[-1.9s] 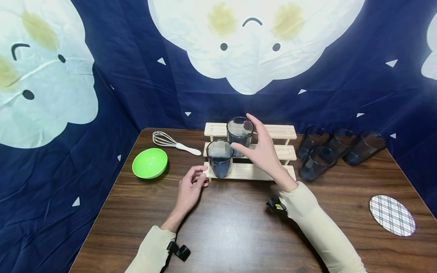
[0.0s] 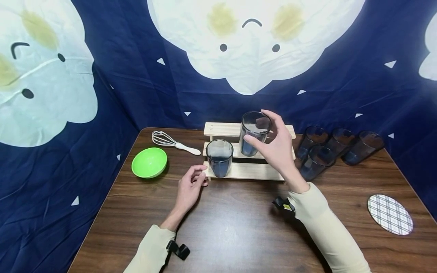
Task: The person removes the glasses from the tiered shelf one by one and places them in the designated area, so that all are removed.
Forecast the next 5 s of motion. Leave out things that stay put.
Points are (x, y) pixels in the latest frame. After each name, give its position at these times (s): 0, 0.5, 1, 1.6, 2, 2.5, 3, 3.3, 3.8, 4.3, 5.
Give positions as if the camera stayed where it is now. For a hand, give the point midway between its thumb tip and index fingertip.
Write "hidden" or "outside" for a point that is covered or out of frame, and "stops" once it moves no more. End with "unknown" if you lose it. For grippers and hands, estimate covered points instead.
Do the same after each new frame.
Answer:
smoky blue drinking glass: (254, 133) (268, 132) (285, 132) (312, 132) (332, 133) (356, 135) (373, 138) (375, 143) (369, 150) (360, 156) (346, 163)
right hand: (248, 123) (264, 121) (281, 121) (311, 121) (334, 123) (359, 125) (376, 129) (376, 135) (370, 144) (361, 150) (346, 157)

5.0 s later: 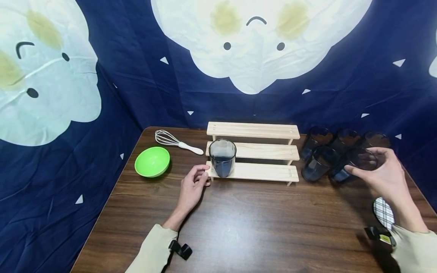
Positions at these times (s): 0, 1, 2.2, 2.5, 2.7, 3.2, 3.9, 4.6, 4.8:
right hand: (352, 158) (351, 159) (363, 154) (360, 151) (353, 149) (332, 145) (300, 146) (270, 143) (261, 145)

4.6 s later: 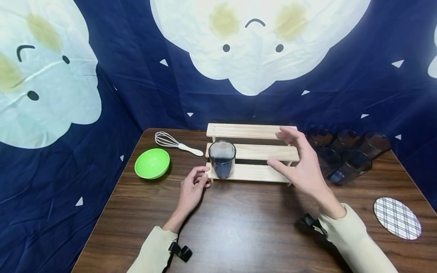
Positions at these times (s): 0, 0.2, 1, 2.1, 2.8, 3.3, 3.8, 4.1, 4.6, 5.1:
smoky blue drinking glass: (222, 159) (222, 159) (222, 159) (222, 159) (225, 161) (234, 160) (254, 155) (269, 152) (292, 148) (317, 145)
right hand: (269, 144) (261, 146) (230, 151) (215, 153) (216, 157) (226, 157) (246, 150) (262, 145) (288, 142) (314, 138)

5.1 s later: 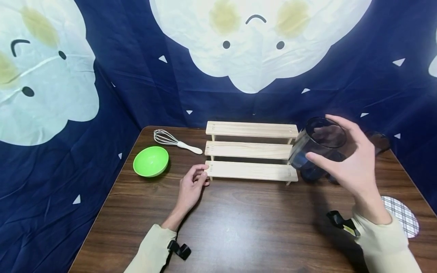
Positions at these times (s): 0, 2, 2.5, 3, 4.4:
smoky blue drinking glass: (317, 143) hidden hidden (398, 164) (381, 169)

